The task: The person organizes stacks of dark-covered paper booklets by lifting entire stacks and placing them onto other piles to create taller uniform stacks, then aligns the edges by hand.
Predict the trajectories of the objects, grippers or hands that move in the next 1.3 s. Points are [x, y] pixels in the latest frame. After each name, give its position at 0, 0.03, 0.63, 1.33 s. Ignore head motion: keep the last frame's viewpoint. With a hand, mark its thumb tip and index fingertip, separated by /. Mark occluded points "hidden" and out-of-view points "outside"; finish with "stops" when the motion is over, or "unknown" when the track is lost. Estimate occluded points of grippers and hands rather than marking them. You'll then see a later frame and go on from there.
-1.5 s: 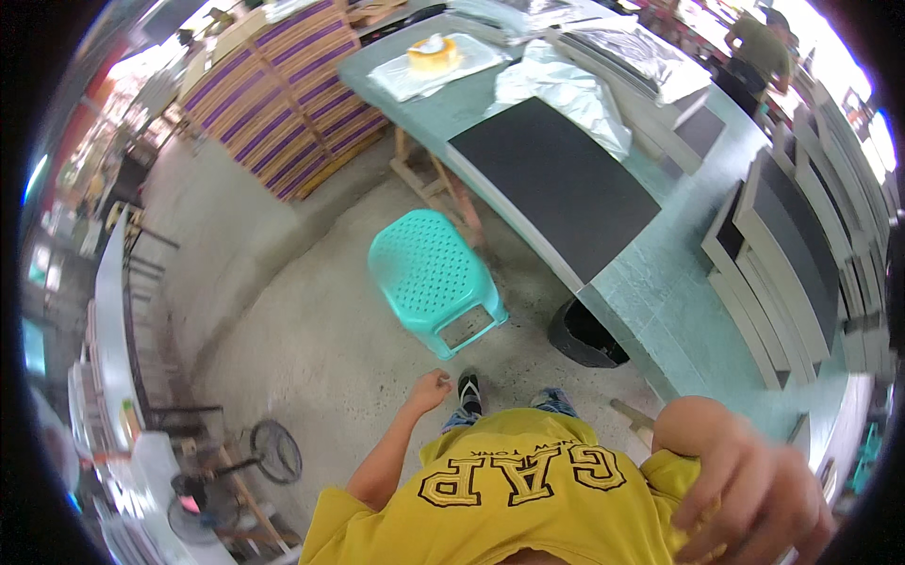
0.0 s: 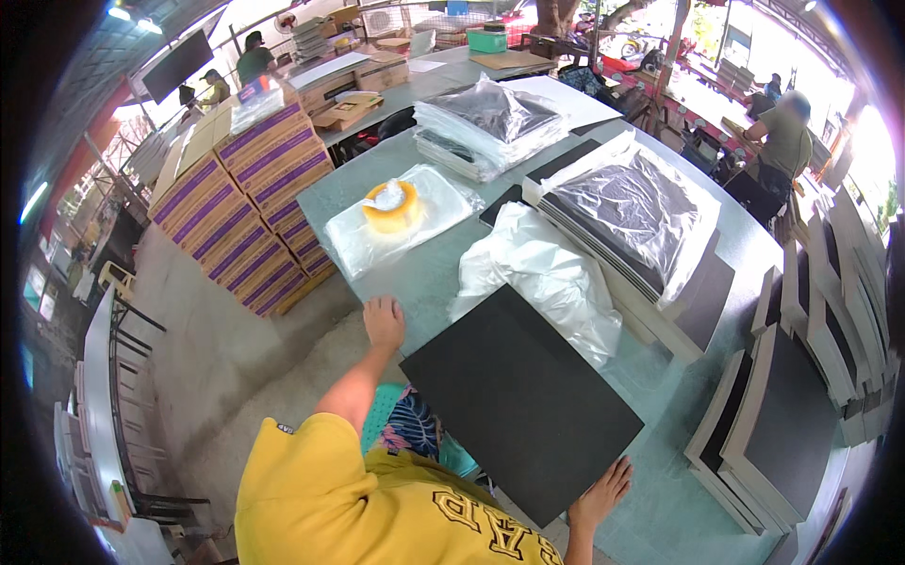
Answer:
stack of dark-covered booklets: [522, 401] [519, 401] [534, 434] [529, 403]
left hand: [393, 308]/[389, 304] [392, 309]/[389, 305] [408, 333]/[410, 329] [415, 436]/[430, 436]
right hand: [593, 481]/[617, 460] [592, 481]/[616, 460] [644, 501]/[631, 504] [580, 497]/[587, 510]

